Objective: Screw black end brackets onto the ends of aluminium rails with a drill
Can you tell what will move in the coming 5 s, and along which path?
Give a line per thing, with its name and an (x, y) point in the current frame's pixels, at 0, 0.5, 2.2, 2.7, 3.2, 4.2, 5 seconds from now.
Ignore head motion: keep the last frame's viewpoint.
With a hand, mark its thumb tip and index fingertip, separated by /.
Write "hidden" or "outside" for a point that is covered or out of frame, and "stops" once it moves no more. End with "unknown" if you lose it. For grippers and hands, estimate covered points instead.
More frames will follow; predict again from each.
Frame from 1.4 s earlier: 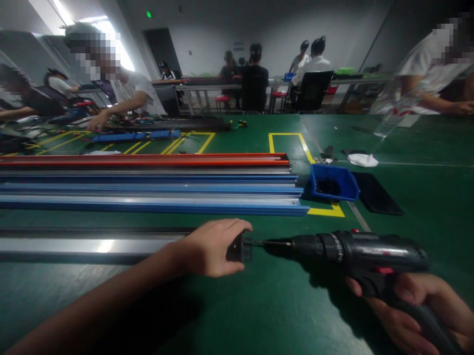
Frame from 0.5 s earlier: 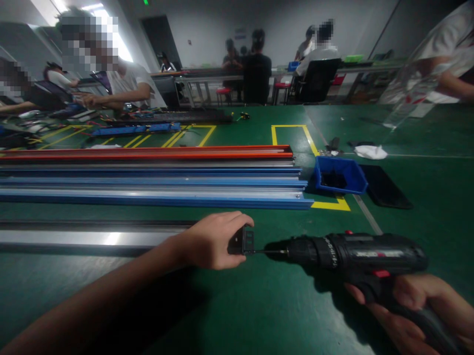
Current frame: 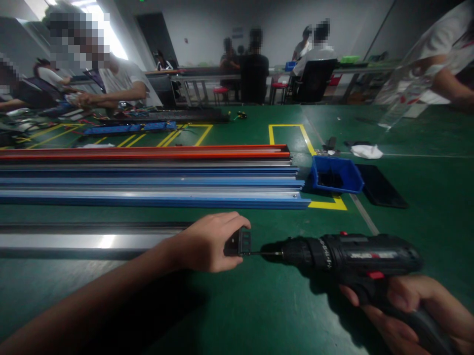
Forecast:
black cordless drill: (360, 261) (361, 268) (376, 282) (384, 313) (373, 283) (352, 270) (349, 268)
right hand: (391, 301)/(360, 302) (394, 314)/(353, 306) (393, 326)/(377, 348) outside (388, 325)/outside (365, 306)/(350, 322) (365, 306)/(346, 315)

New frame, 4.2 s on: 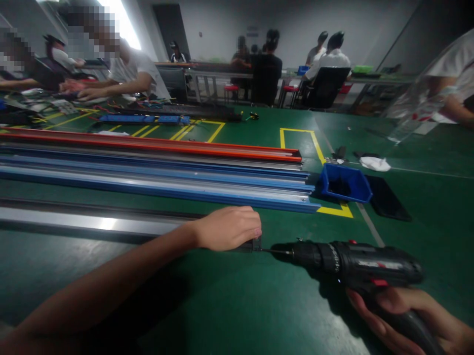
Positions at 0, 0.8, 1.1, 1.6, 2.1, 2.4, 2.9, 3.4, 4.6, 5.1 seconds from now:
right hand: (377, 299)/(362, 310) (376, 299)/(358, 305) (373, 298)/(357, 304) (375, 300)/(358, 306) (374, 301)/(358, 306) (371, 298)/(358, 305) (370, 296)/(352, 300) (370, 295)/(353, 302) (372, 297)/(345, 298) (371, 297)/(354, 303)

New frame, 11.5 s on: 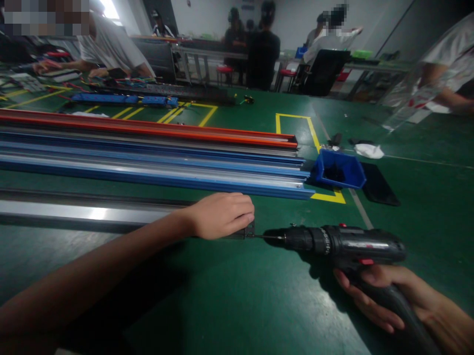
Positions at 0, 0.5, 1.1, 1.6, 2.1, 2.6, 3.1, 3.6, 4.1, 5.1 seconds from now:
black cordless drill: (354, 248) (355, 249) (353, 248) (354, 248) (362, 249) (371, 251) (369, 249) (369, 249) (365, 247) (361, 249)
left hand: (254, 218)/(248, 223) (254, 217)/(248, 222) (253, 217)/(248, 222) (255, 216)/(257, 218) (241, 246)/(253, 228) (251, 242)/(257, 233) (251, 239)/(257, 230) (251, 239)/(257, 228) (250, 239)/(257, 228) (248, 240)/(256, 224)
right hand: (365, 276)/(346, 280) (363, 276)/(348, 284) (361, 274)/(344, 280) (366, 278)/(346, 281) (377, 282)/(353, 283) (386, 282)/(367, 288) (381, 279)/(362, 285) (380, 279)/(364, 285) (376, 277)/(356, 282) (371, 274)/(356, 283)

